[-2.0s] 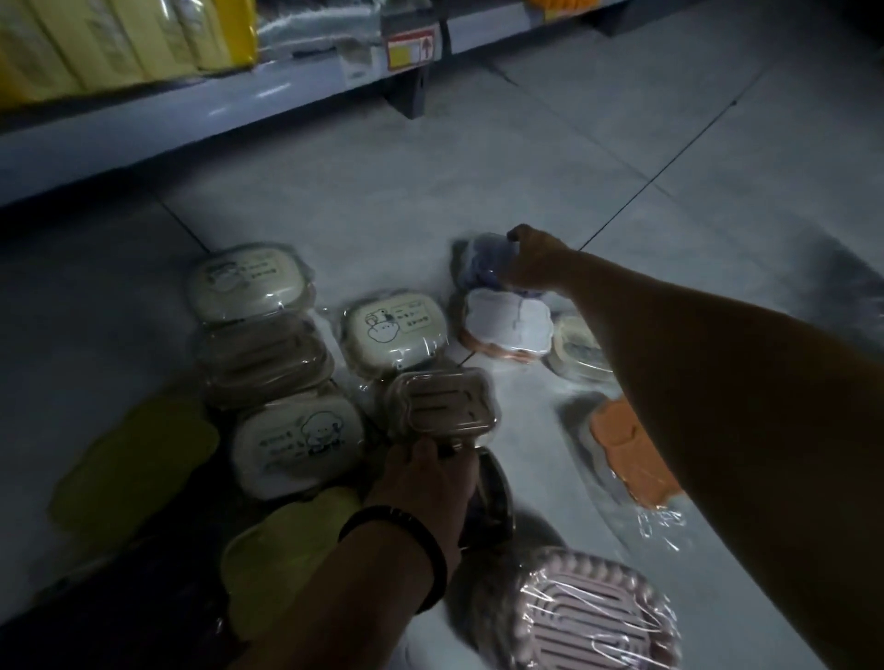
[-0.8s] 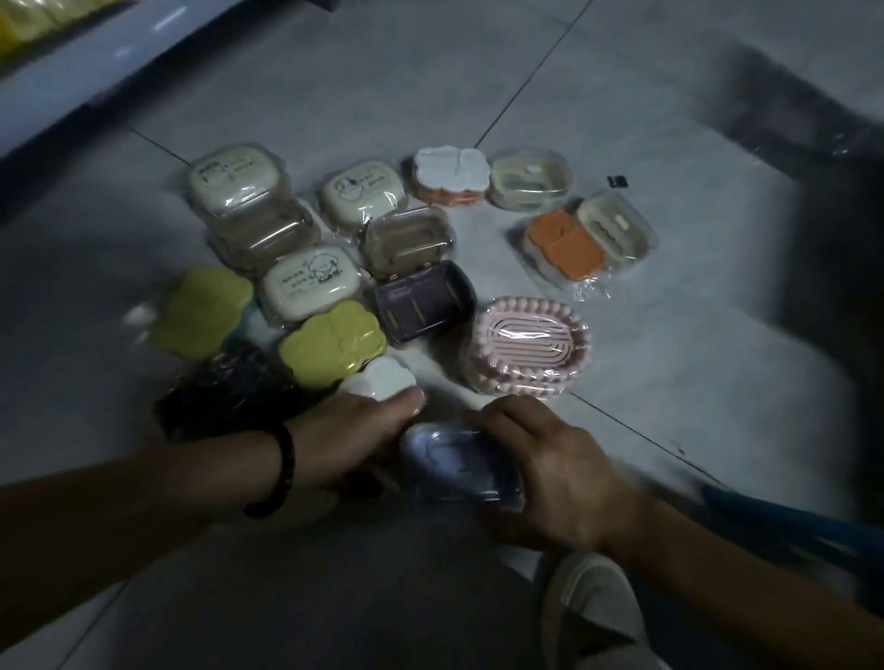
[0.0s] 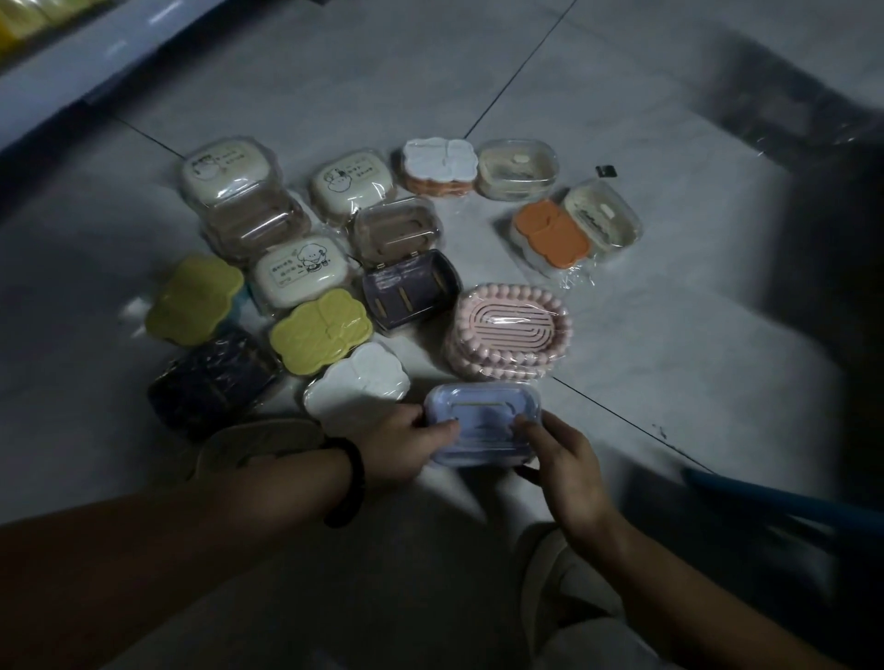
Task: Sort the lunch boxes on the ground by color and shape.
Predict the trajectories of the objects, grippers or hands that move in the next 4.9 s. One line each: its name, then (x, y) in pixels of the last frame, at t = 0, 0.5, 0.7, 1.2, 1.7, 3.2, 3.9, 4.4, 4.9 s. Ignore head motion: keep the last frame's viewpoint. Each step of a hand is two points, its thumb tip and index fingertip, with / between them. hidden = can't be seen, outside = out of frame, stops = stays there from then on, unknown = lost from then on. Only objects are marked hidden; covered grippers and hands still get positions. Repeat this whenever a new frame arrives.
blue rectangular box: (482, 420) (508, 411) stops
blue rectangular box: (482, 455) (509, 446) (502, 444) hidden hidden hidden hidden hidden hidden
cream box with clear lid: (518, 169) (518, 169) (518, 169) (518, 169) (521, 169) (436, 275) hidden hidden hidden
cream box with clear lid: (602, 215) (602, 215) (602, 215) (602, 215) (604, 204) (447, 192) (355, 525) (364, 526) (348, 532)
cream box with clear lid: (258, 445) (258, 445) (258, 445) (258, 445) (258, 445) (258, 445) (258, 445) (258, 445) (269, 460)
left hand: (457, 424)/(453, 439) (500, 400)/(481, 427) (460, 375)/(456, 390) (480, 244)/(478, 231) (505, 192)/(513, 134) (423, 292)/(395, 174) (365, 555)/(347, 460) (339, 529)/(333, 443) (264, 519)/(266, 418)
right hand: (518, 416)/(505, 412) (551, 397)/(532, 406) (602, 340)/(594, 343) (608, 251)/(638, 199) (585, 221)/(607, 210) (490, 271)/(473, 160) (394, 568)/(407, 439) (396, 540)/(425, 434) (390, 590)/(392, 563)

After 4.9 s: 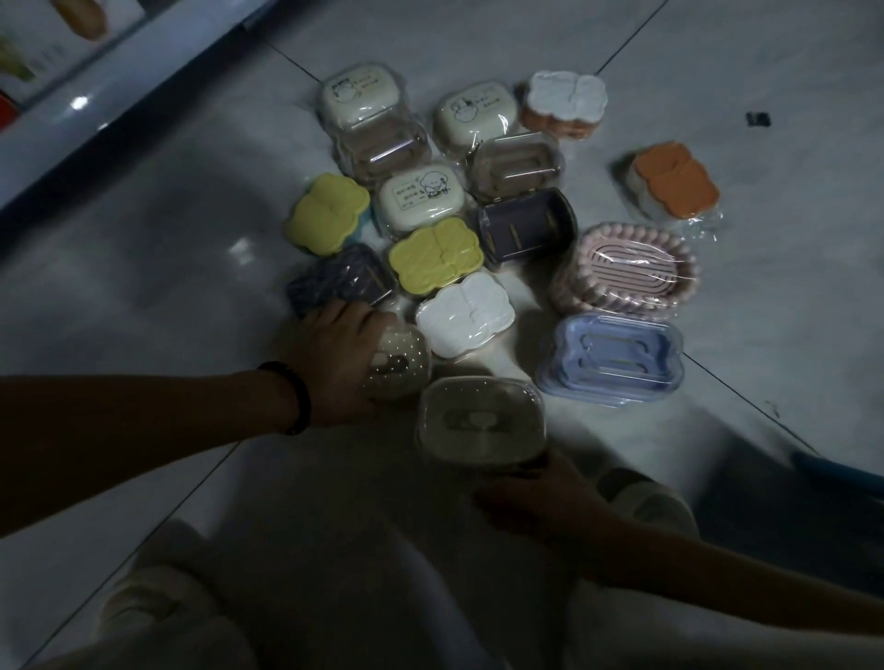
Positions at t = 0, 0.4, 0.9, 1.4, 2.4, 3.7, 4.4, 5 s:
cream box with clear lid: (383, 362) (411, 342) (489, 367) (485, 376) (484, 383) stops
orange-lidded cloud-shaped box: (674, 180) (674, 180) (674, 180) (674, 180) (675, 180) (456, 241) (384, 220) (392, 182)
white-lidded orange cloud-shaped box: (565, 101) (565, 101) (565, 101) (565, 101) (565, 101) (565, 101) (556, 95) (501, 141)
left hand: (377, 409)/(384, 325) (423, 397)/(420, 296) (498, 422)/(480, 310) (458, 393)/(466, 336) (465, 322)/(437, 322) (442, 237)/(441, 242) (363, 212)/(363, 212) (367, 180)/(373, 180)
right hand: (479, 493)/(482, 472) (478, 474)/(479, 443) (516, 392)/(531, 375) (516, 387)/(511, 383) (665, 189)/(709, 168) (488, 273)/(456, 193) (538, 131)/(578, 81) (517, 210)/(524, 124)

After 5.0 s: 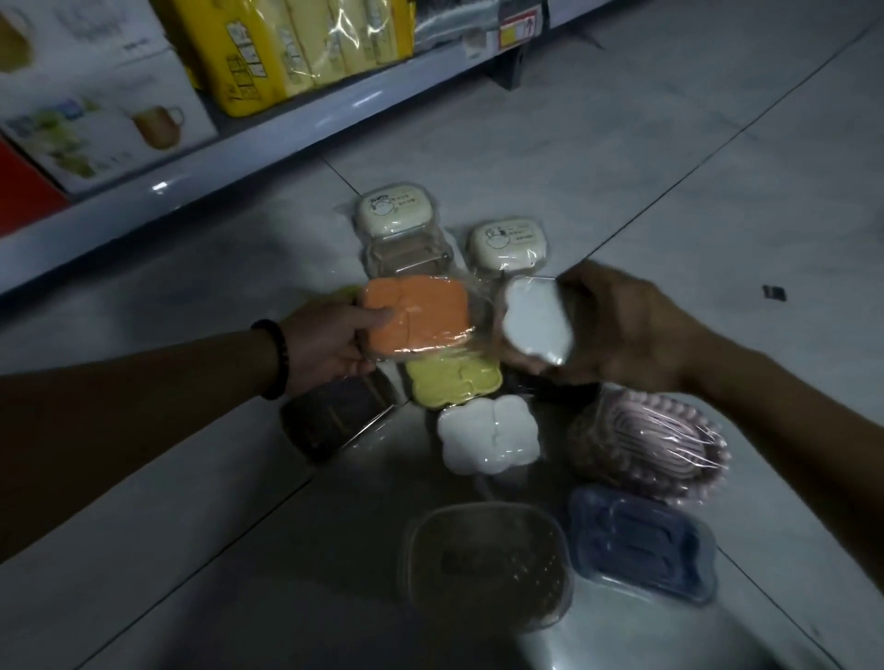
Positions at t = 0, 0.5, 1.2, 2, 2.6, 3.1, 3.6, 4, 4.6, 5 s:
orange-lidded cloud-shaped box: (417, 314) (417, 336) (498, 406) (489, 420) (480, 427) stops
white-lidded orange cloud-shaped box: (539, 319) (480, 436) (501, 479) (501, 479) (501, 479) hidden hidden hidden hidden hidden
yellow cloud-shaped box with blue base: (342, 321) (342, 321) (342, 321) (342, 321) (342, 321) (342, 321) (345, 319) (341, 317) (377, 253) (589, 240)
yellow cloud-shaped box: (454, 376) (454, 376) (454, 376) (454, 376) (454, 376) (454, 376) (442, 365) (442, 365) (488, 282) (650, 282)
left hand: (393, 315)/(398, 312) (393, 342)/(394, 342) (482, 414)/(472, 414) (470, 424)/(476, 424) (449, 438)/(457, 435) (335, 363)/(327, 354) (362, 351)/(309, 330) (337, 334)/(315, 321) (345, 259)/(365, 250) (555, 241)/(554, 246)
right hand: (546, 382)/(558, 289) (506, 486)/(482, 374) (530, 408)/(554, 378) (508, 406)/(502, 410) (507, 425)/(510, 439) (482, 304)/(496, 296) (471, 377)/(434, 330) (464, 371)/(432, 318) (510, 266)/(509, 262) (681, 249)/(653, 253)

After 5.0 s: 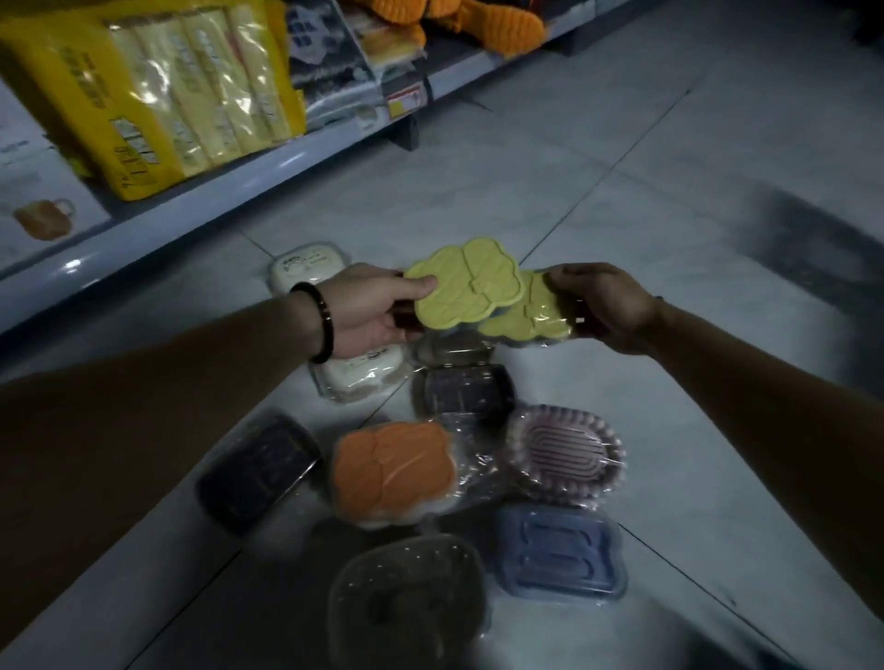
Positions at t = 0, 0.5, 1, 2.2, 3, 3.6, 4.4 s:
yellow cloud-shaped box with blue base: (466, 282) (582, 342) (576, 380) (553, 383) stops
yellow cloud-shaped box: (532, 309) (583, 375) hidden hidden hidden hidden hidden
dark box with gold stripes: (258, 471) hidden hidden (260, 463) (273, 423) (280, 455) (247, 528)
dark box with gold stripes: (467, 392) (467, 392) hidden (454, 387) (453, 381) (430, 301) (238, 464)
left hand: (437, 286)/(442, 289) (561, 335)/(556, 334) (561, 366)/(537, 369) (275, 539)/(261, 431) (284, 475)/(267, 407) (293, 510)/(290, 436) (194, 414)/(205, 465)
right hand: (552, 278)/(532, 284) (590, 307)/(565, 332) (573, 352)/(576, 372) (450, 422)/(446, 351) (473, 436)/(452, 346) (435, 361)/(431, 263) (253, 525)/(246, 422)

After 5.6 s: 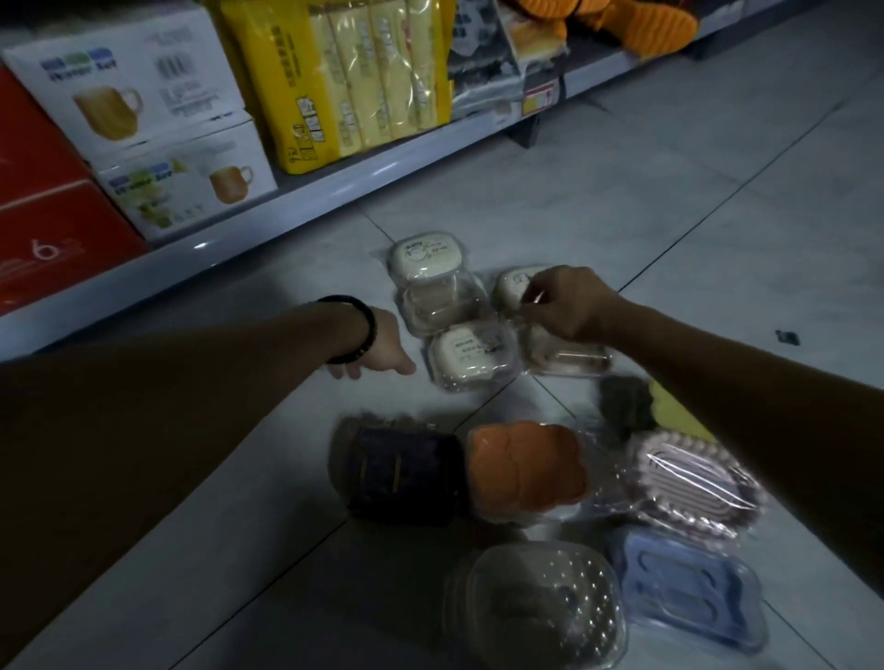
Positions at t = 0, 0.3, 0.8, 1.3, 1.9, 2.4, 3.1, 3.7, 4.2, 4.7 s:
cream cartoon-printed box: (525, 287) (525, 287) (525, 290) (527, 237) (489, 286) (472, 342) (476, 355) stops
cream cartoon-printed box: (474, 354) (474, 354) (479, 350) (477, 355) (474, 382) stops
cream cartoon-printed box: (427, 257) (427, 257) (427, 257) (427, 257) (427, 257) (427, 257) (427, 257) (430, 254) (423, 262) (404, 228)
left hand: (419, 369)/(386, 362) (473, 365)/(468, 311) (485, 383)/(465, 320) (494, 358)/(468, 316) (483, 300)/(458, 260) (455, 339)/(453, 332) (425, 315)/(418, 315) (436, 259)/(401, 251) (428, 274)/(377, 245) (414, 239)/(391, 232)
right hand: (521, 309)/(529, 310) (557, 297)/(562, 268) (544, 322)/(535, 273) (506, 274)/(533, 257) (514, 261)/(540, 233) (502, 341)/(514, 351) (508, 322)/(531, 340) (519, 291)/(514, 303) (540, 269)/(534, 278) (553, 265)/(547, 274)

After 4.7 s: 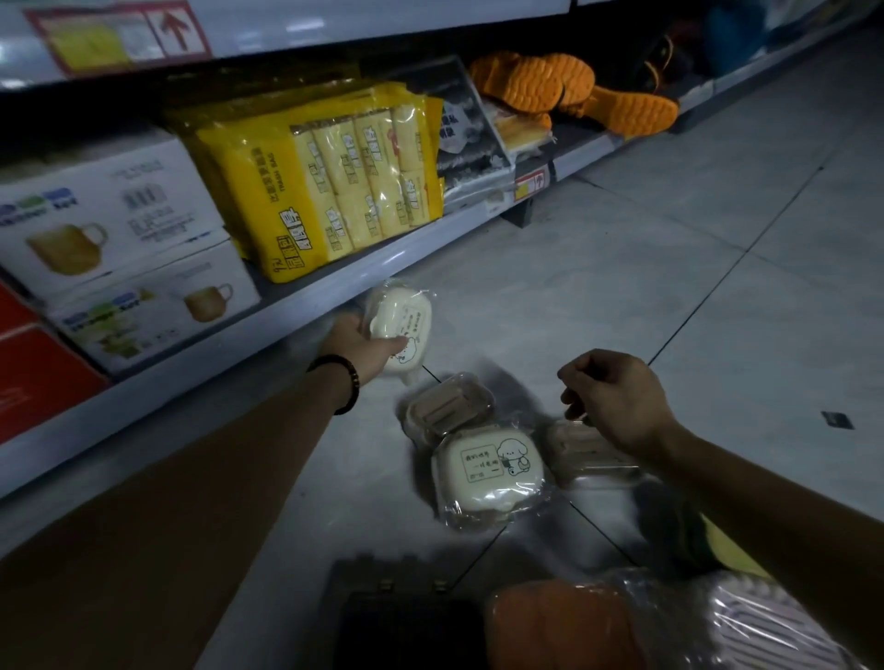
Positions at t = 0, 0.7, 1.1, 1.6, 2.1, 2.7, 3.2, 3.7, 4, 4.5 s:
cream cartoon-printed box: (490, 470) (490, 470) (490, 470) (488, 495) hidden hidden hidden hidden hidden hidden
cream cartoon-printed box: (399, 329) (511, 328) (496, 435) (494, 456) (523, 505) (527, 512) stops
translucent brown box: (447, 409) (447, 409) (447, 409) (447, 409) (447, 409) (447, 409) (451, 414) (461, 407) (490, 408) (500, 426)
translucent brown box: (591, 452) (591, 452) (591, 452) (591, 452) (591, 452) (591, 452) (596, 450) (584, 440) (581, 382) (508, 384)
left hand: (411, 343)/(386, 334) (511, 341)/(504, 350) (458, 431)/(454, 431) (469, 450)/(462, 475) (492, 492)/(490, 507) (502, 505)/(510, 515) (449, 445)/(411, 394) (454, 453)/(435, 401) (482, 448)/(458, 387) (502, 442)/(488, 390)
right hand: (568, 370)/(563, 381) (557, 353)/(546, 340) (535, 426)/(540, 453) (532, 442)/(535, 466) (563, 483)/(562, 520) (566, 499)/(560, 537) (614, 458)/(619, 398) (603, 492)/(593, 425) (584, 424)/(597, 367) (519, 423)/(524, 344)

